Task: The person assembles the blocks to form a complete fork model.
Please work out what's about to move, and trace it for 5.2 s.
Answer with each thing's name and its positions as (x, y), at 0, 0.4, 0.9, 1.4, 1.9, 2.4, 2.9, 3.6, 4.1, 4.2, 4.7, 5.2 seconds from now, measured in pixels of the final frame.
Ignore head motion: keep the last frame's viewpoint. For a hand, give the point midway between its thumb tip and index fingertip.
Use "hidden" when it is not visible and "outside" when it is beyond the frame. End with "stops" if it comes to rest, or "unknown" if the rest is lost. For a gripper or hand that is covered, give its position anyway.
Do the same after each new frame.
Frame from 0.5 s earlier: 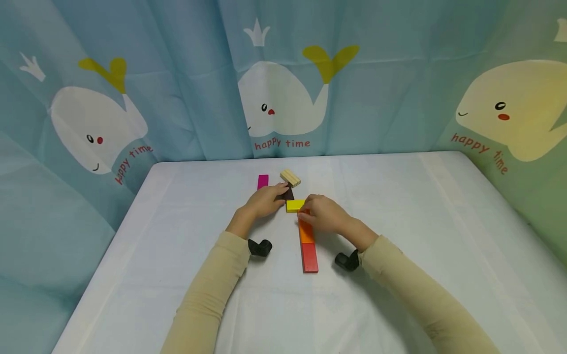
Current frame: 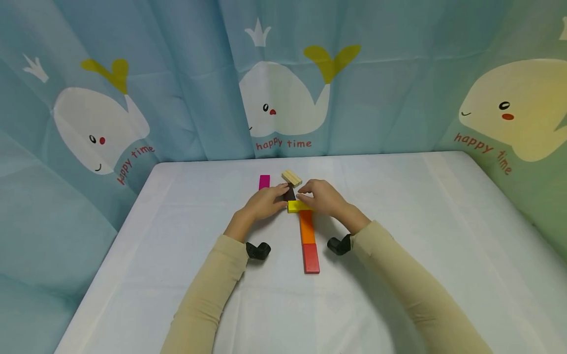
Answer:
left hand: (300, 196) (304, 200) (316, 213) (320, 219) unknown
right hand: (309, 196) (309, 188) (308, 186) (308, 186) (309, 187) (310, 187) (313, 187) (313, 189) (312, 189) (312, 186) (312, 180) (310, 185)

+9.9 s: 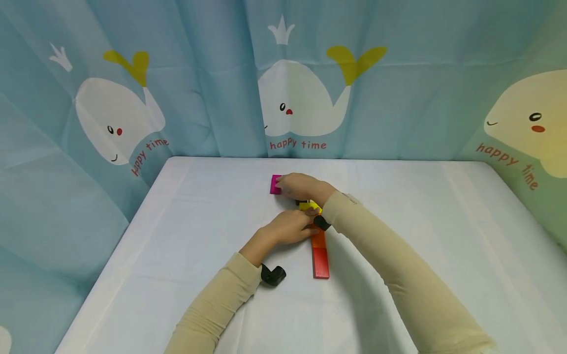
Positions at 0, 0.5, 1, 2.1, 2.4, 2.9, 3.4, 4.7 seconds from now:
magenta block: (276, 184) (277, 183) (279, 181) (289, 175) (292, 174) (303, 171) (315, 169) (329, 180)
right hand: (291, 192) (292, 194) (294, 191) (302, 185) (304, 184) (314, 181) (326, 178) (342, 190)

